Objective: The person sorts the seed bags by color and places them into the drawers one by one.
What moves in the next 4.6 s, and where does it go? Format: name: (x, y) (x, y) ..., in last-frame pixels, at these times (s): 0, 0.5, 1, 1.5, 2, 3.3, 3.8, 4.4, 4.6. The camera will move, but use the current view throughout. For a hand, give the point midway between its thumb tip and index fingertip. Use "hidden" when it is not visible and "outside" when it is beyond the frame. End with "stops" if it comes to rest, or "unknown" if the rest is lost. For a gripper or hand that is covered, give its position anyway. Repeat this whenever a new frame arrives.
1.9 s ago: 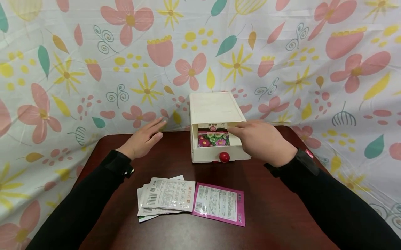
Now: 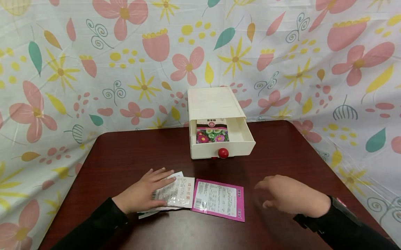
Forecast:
pink flower seed bag: (219, 199) (219, 199) (219, 199) (218, 200) (217, 198) (212, 194) (210, 192) (209, 198) (208, 199)
left hand: (177, 192) (192, 201) (198, 202) (201, 204) (201, 204) (206, 198) (211, 192) (212, 198) (213, 199)
right hand: (266, 201) (258, 209) (253, 213) (243, 212) (240, 208) (229, 200) (221, 198) (216, 198) (217, 199)

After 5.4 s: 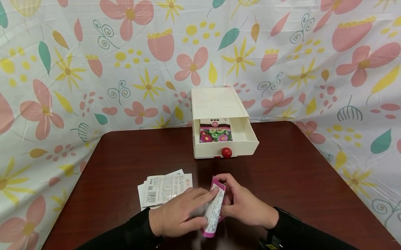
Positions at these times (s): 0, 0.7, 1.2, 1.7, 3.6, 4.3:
pink flower seed bag: (214, 208) (212, 210) (213, 204) (212, 188) hidden (229, 146)
left hand: (219, 205) (217, 207) (206, 208) (197, 196) (171, 147) (163, 146)
right hand: (220, 194) (224, 198) (235, 194) (245, 189) unknown

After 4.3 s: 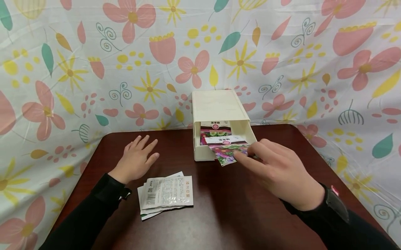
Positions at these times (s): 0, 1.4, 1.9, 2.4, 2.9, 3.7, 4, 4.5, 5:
pink flower seed bag: (229, 149) (212, 136) stops
cream drawer with red knob: (213, 146) (213, 146) (213, 146) (213, 146) (213, 146) (213, 146) (213, 146) (228, 149) (223, 145)
left hand: (163, 147) (163, 151) (162, 151) (162, 151) (157, 124) (197, 109) (202, 112) (204, 118) (204, 117)
right hand: (247, 156) (229, 136) (230, 135) (229, 135) (233, 143) (231, 160) (231, 161) (230, 161) (228, 159)

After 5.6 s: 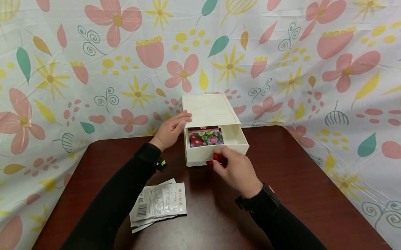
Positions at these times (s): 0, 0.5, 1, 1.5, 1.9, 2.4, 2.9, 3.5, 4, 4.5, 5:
cream drawer with red knob: (216, 147) (215, 144) (213, 139) (210, 133) stops
right hand: (221, 159) (220, 155) (219, 147) (217, 138) (217, 137) (217, 135) (218, 136) (218, 138) (219, 139) (223, 142) (214, 149)

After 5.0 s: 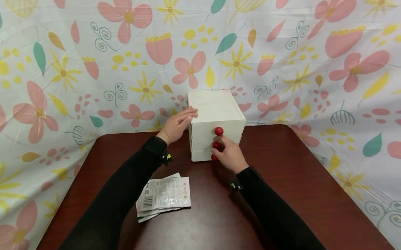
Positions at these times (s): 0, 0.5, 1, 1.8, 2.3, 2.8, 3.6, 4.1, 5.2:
cream drawer with red knob: (213, 144) (212, 144) (214, 148) (218, 151) (219, 156) stops
left hand: (201, 116) (201, 116) (201, 116) (201, 117) (200, 116) (200, 116) (201, 115) (176, 142) (150, 197)
right hand: (219, 145) (220, 147) (222, 151) (225, 163) (226, 170) (226, 175) (231, 195) (233, 198) (197, 191)

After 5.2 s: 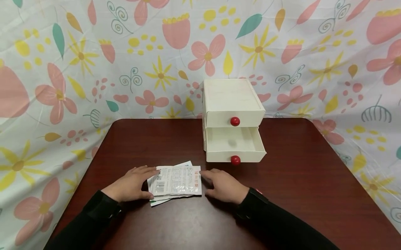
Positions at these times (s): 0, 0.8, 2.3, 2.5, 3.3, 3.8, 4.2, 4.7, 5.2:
white seed bag: (177, 180) (177, 180) (178, 175) (177, 176) (183, 181) (185, 186) (187, 188) (188, 180) (195, 176)
left hand: (162, 185) (163, 183) (171, 181) (172, 181) (179, 182) (180, 184) (180, 180) (173, 178) (178, 179)
right hand: (209, 183) (203, 183) (196, 184) (193, 185) (193, 187) (202, 183) (211, 182) (216, 181) (231, 177)

